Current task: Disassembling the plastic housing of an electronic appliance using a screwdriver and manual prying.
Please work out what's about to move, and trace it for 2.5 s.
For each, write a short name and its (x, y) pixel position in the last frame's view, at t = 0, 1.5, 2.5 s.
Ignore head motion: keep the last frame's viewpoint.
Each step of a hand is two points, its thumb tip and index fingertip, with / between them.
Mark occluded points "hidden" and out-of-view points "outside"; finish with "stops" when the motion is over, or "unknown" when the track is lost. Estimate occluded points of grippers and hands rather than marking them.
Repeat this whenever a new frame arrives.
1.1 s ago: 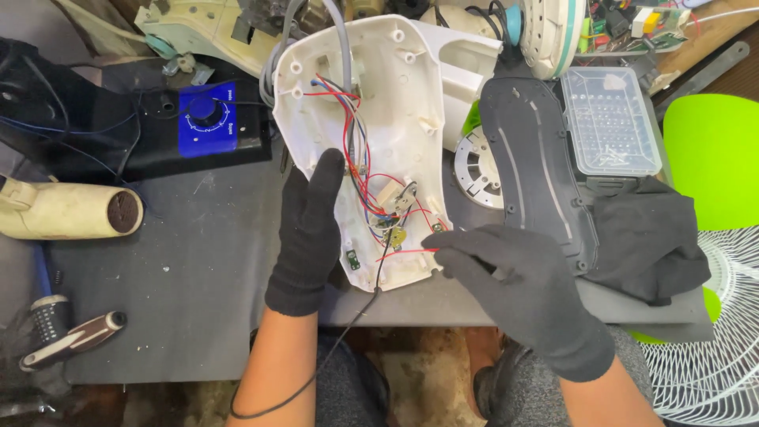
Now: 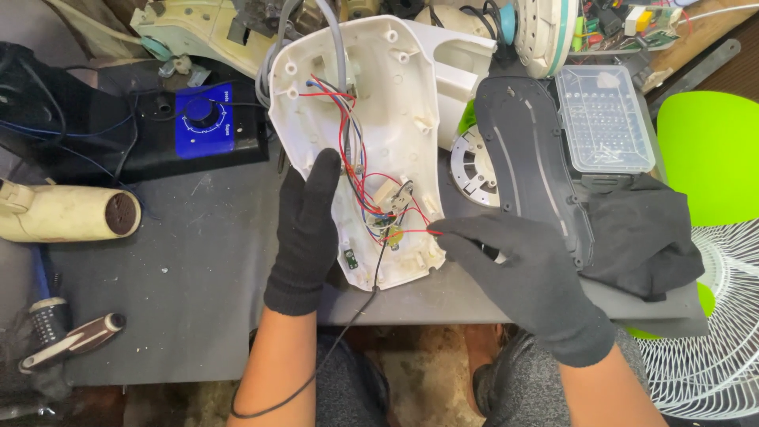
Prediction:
thin red wire: (420, 230) (403, 263) (403, 263)
left hand: (330, 155)/(317, 114) (337, 159)/(335, 124) (335, 160)/(322, 122)
right hand: (445, 240)/(436, 227) (385, 134)/(381, 121) (449, 213)/(435, 197)

